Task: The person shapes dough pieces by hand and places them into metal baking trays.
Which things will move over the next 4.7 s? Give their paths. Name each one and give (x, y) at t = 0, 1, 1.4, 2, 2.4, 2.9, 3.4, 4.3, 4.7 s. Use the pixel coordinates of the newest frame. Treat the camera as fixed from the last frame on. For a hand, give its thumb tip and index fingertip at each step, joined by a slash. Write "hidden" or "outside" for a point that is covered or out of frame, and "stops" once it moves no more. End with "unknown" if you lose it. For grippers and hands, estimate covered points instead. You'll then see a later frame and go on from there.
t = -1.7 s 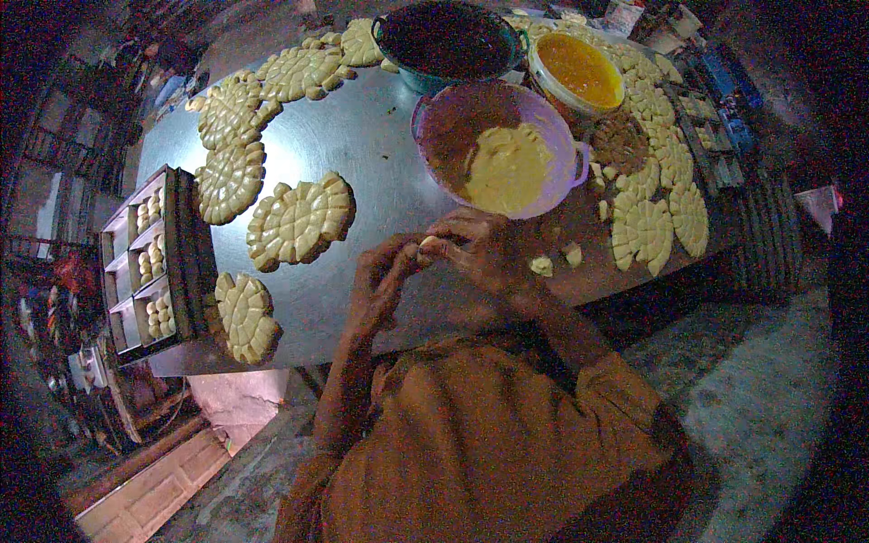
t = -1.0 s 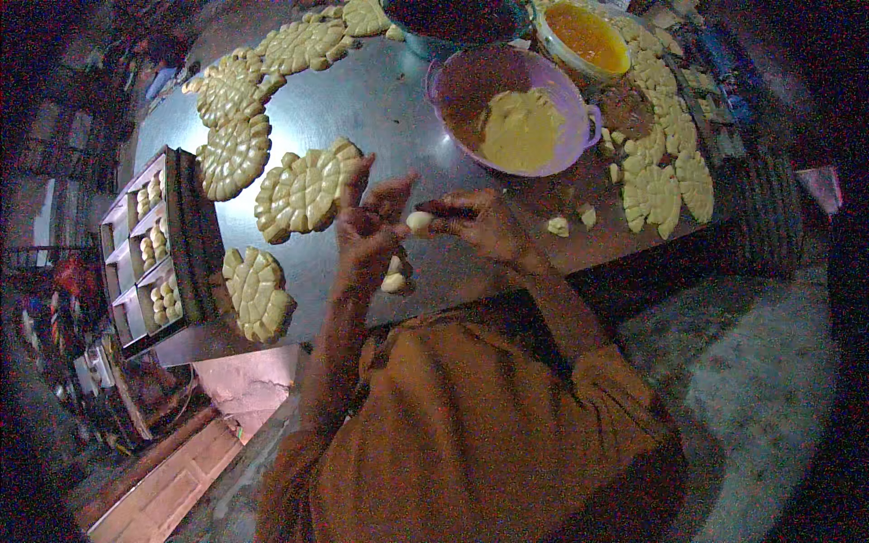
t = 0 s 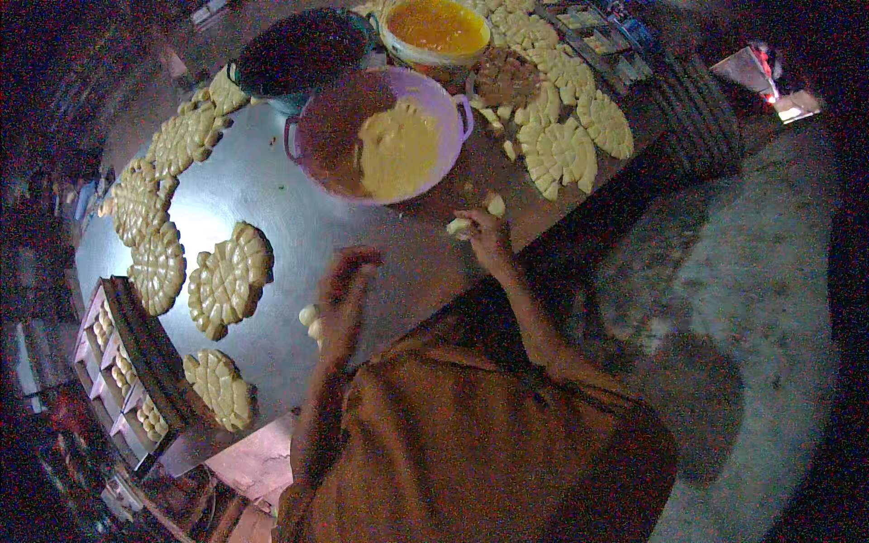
dough piece with yellow filling: (460, 227) (447, 45) (476, 42) (391, 173) (329, 235) (317, 282) (308, 267) (327, 266) (337, 283)
left hand: (371, 271)/(371, 252) (359, 243)/(359, 237) (364, 241)/(367, 239) (385, 204)/(396, 197) (344, 243)/(339, 240) (310, 270)/(327, 266) (315, 265)/(327, 253) (327, 260)/(337, 250) (346, 277)/(350, 275)
right hand: (459, 228)/(455, 217) (450, 56)/(434, 57) (476, 47)/(459, 51) (414, 192)/(388, 145) (383, 248)/(357, 234) (360, 261)/(345, 248) (335, 277)/(318, 256) (361, 271)/(339, 259) (357, 268)/(354, 261)

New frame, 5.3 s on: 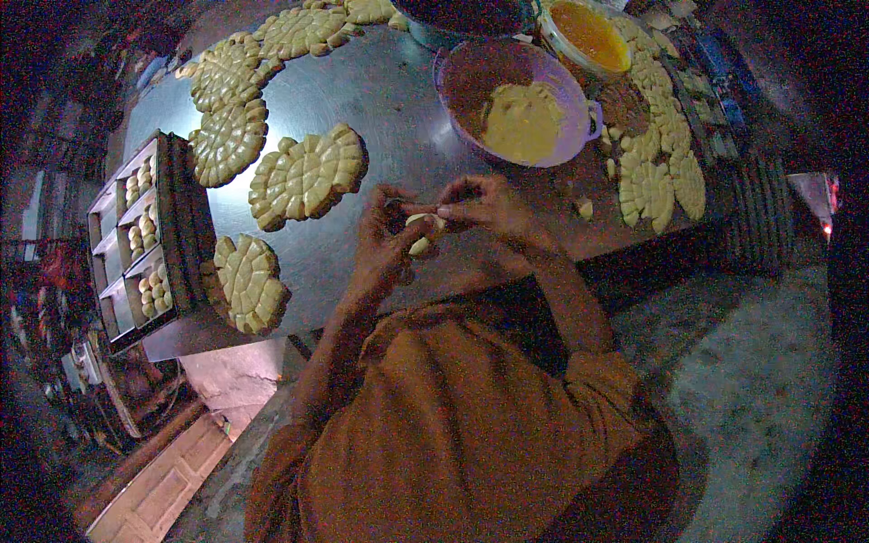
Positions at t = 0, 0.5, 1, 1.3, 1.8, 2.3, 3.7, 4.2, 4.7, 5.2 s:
dough piece with yellow filling: (422, 221) (418, 244) stops
dough piece with yellow filling: (566, 187) (566, 187) (566, 187) (568, 192) (601, 155) (646, 101) (563, 117) (483, 159) (465, 193) (441, 166)
left hand: (428, 217)/(417, 198) (407, 246)/(389, 196) (353, 251)/(346, 231) (379, 239)/(373, 218) (570, 221)/(574, 193) (564, 189)/(552, 168) (476, 161)/(496, 159) (459, 183)/(447, 168) (431, 180)/(441, 185) (427, 187)/(429, 170)
right hand: (445, 211)/(438, 199) (435, 253)/(423, 216) (430, 274)/(421, 254) (545, 204)/(543, 193) (558, 205)/(543, 195) (632, 105)/(620, 93) (527, 148)/(510, 108) (481, 208)/(469, 189) (475, 213)/(457, 177) (444, 199)/(450, 170)

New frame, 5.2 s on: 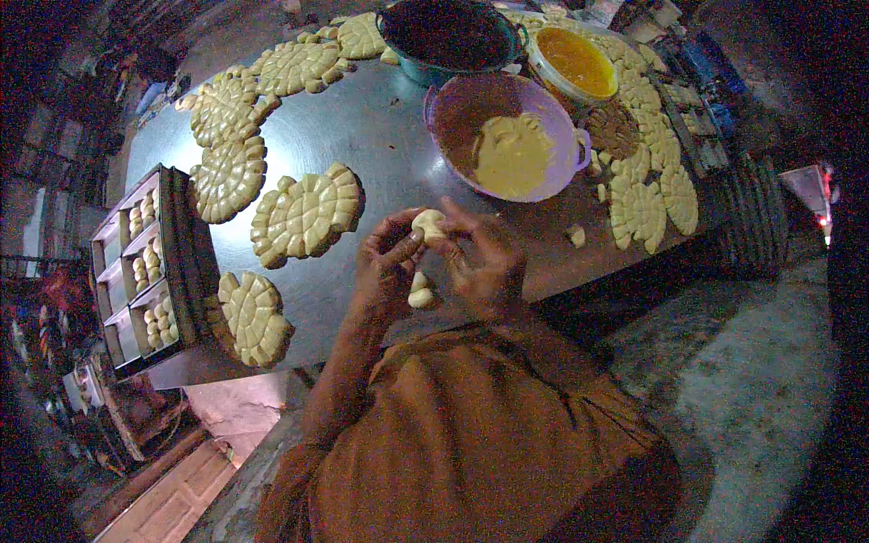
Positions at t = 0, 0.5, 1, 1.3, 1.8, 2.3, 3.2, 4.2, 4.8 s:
dough piece with yellow filling: (429, 225) (426, 216) (446, 240) (442, 245) (404, 253) (397, 270) (407, 266) stops
dough piece with dark filling: (576, 236) (576, 236) (576, 236) (576, 236) (576, 236) (576, 236) hidden (497, 59) (453, 84)
left hand: (420, 229)/(421, 212) (418, 220)/(420, 212) (435, 245)/(435, 239) (431, 242)/(430, 231) (382, 264)/(352, 211) (367, 273)/(366, 257) (546, 246)/(542, 219) (405, 199)/(412, 188) (335, 253)/(338, 250)
right hand: (436, 241)/(441, 213) (443, 235)/(440, 209) (447, 239)/(442, 226) (443, 237)/(444, 239) (419, 253)/(411, 242) (412, 284)/(400, 271) (525, 263)/(518, 248) (507, 73)/(490, 62) (452, 88)/(441, 94)

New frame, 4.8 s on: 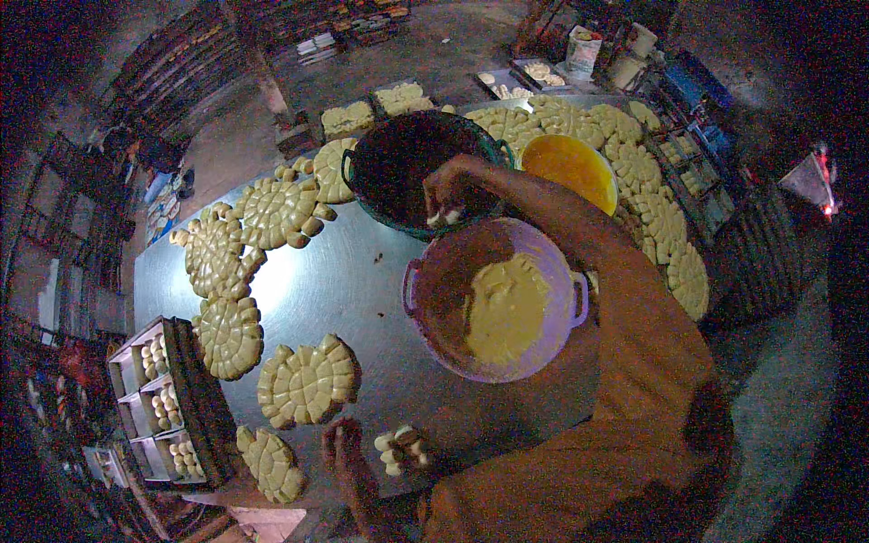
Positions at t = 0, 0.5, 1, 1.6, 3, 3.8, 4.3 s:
dough piece with dark filling: (444, 216) (441, 207) (432, 375) (389, 443) (377, 450) (409, 441) (422, 454)
left hand: (339, 429)/(342, 423) (353, 416)/(357, 405) (417, 391)/(432, 375) (400, 442)/(386, 424) (374, 432)/(381, 416) (408, 443)/(402, 426) (417, 462)/(393, 405)
right hand: (445, 214)/(434, 221) (437, 210)/(420, 209) (445, 370)/(422, 321) (435, 435)/(415, 424) (402, 460)/(384, 451) (417, 434)/(422, 428) (439, 453)/(429, 436)

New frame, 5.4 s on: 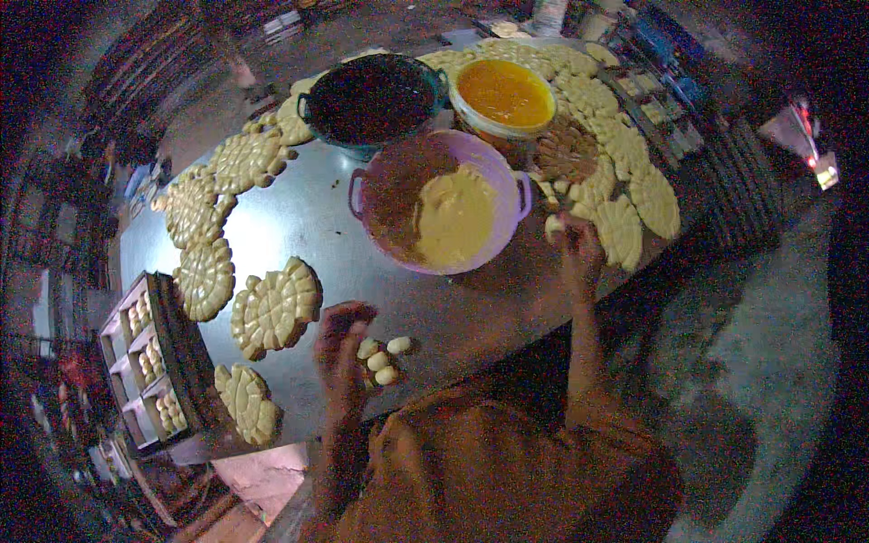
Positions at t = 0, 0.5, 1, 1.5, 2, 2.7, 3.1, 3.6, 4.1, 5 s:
dough piece with dark filling: (554, 227) (453, 337) (385, 110) (400, 143) (381, 131) (386, 146) (368, 126) (361, 265) (335, 312) (336, 317)
left hand: (364, 323)/(356, 300) (473, 342)/(468, 303) (305, 338)/(307, 333) (307, 353)/(308, 347) (318, 346)/(318, 340) (313, 365)/(315, 357) (335, 337)/(337, 328) (364, 297)/(372, 291) (338, 321)/(332, 312) (338, 326)/(337, 311)
right hand: (557, 231)/(558, 220) (456, 316)/(432, 296) (404, 120)/(379, 118) (399, 141)/(386, 152) (390, 130)/(371, 134) (385, 142)/(370, 150) (374, 131)/(352, 128) (380, 280)/(355, 229) (384, 339)/(350, 322) (353, 352)/(337, 333)

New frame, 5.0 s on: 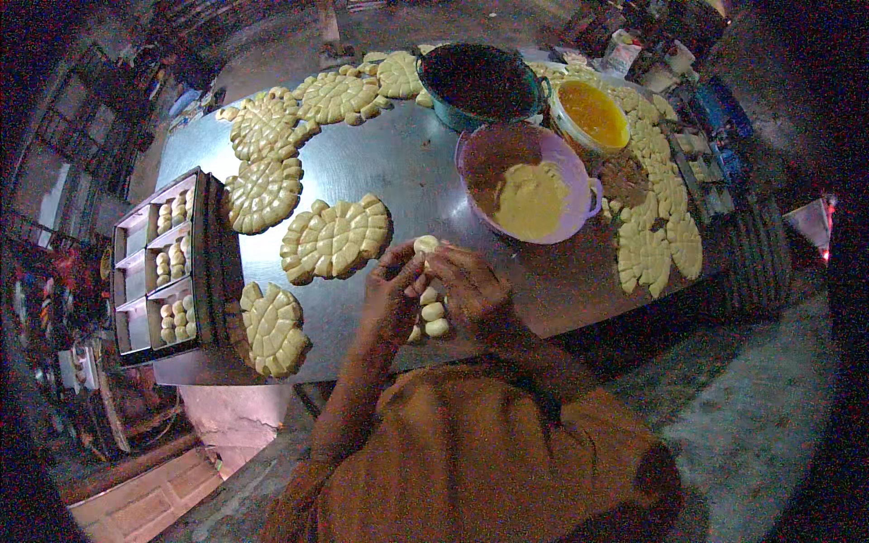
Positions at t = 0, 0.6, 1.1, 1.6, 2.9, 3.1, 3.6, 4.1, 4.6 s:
dough piece with dark filling: (426, 247) (427, 253) (450, 266) (447, 284) (457, 300) stops
pale dough piece: hidden hidden hidden hidden (599, 225) (603, 230) (568, 184) (508, 120) (469, 134)
left hand: (421, 259)/(419, 247) (423, 252)/(423, 241) (448, 268)/(445, 262) (457, 287)/(445, 249) (419, 268)/(415, 251) (439, 263)/(433, 248) (577, 287)/(593, 260) (462, 239)/(470, 227) (352, 297)/(354, 294)
right hand: (437, 283)/(434, 257) (440, 276)/(432, 250) (454, 267)/(454, 257) (460, 284)/(460, 262) (610, 226)/(605, 218) (615, 233)/(612, 226) (557, 274)/(551, 253) (518, 134)/(508, 115) (473, 131)/(459, 136)

